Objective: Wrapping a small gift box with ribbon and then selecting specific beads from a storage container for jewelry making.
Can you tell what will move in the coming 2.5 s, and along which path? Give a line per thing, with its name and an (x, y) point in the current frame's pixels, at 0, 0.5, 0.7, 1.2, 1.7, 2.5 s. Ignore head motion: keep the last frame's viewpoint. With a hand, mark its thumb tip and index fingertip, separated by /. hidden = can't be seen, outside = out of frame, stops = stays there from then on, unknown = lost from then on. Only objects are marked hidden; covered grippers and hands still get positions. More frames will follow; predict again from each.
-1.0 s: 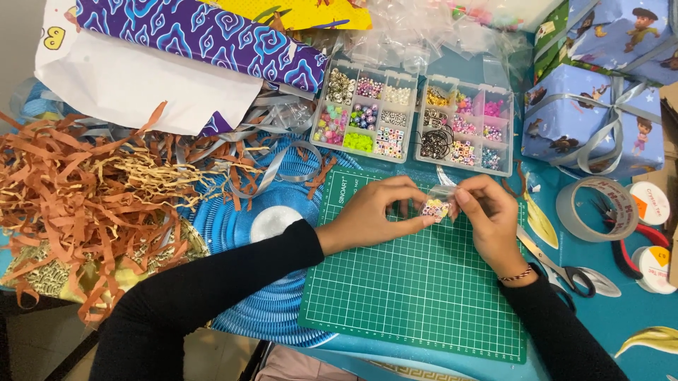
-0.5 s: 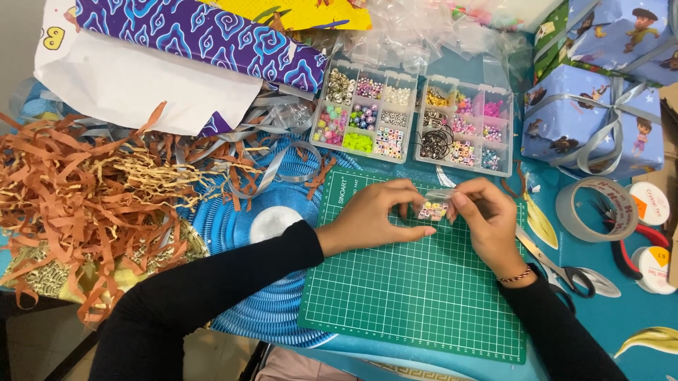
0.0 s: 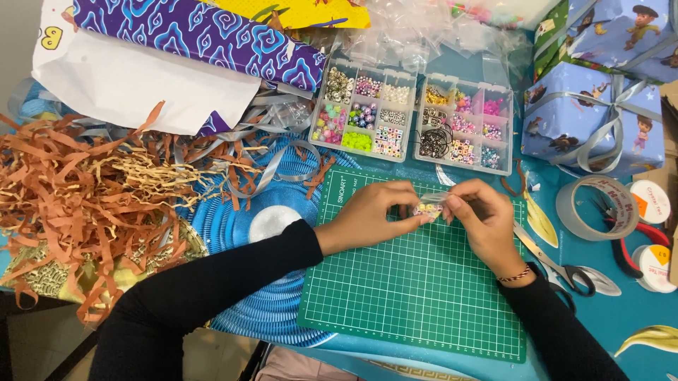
left hand: (426, 220)/(416, 218) (419, 219)/(422, 211) (421, 219)/(419, 215) (424, 204)/(433, 214) (424, 209)/(425, 218) (428, 209)/(434, 207)
right hand: (451, 197)/(446, 199) (455, 193)/(449, 196) (448, 197)/(444, 199) (464, 192)/(456, 193) (448, 205)/(444, 220) (440, 208)/(437, 218)

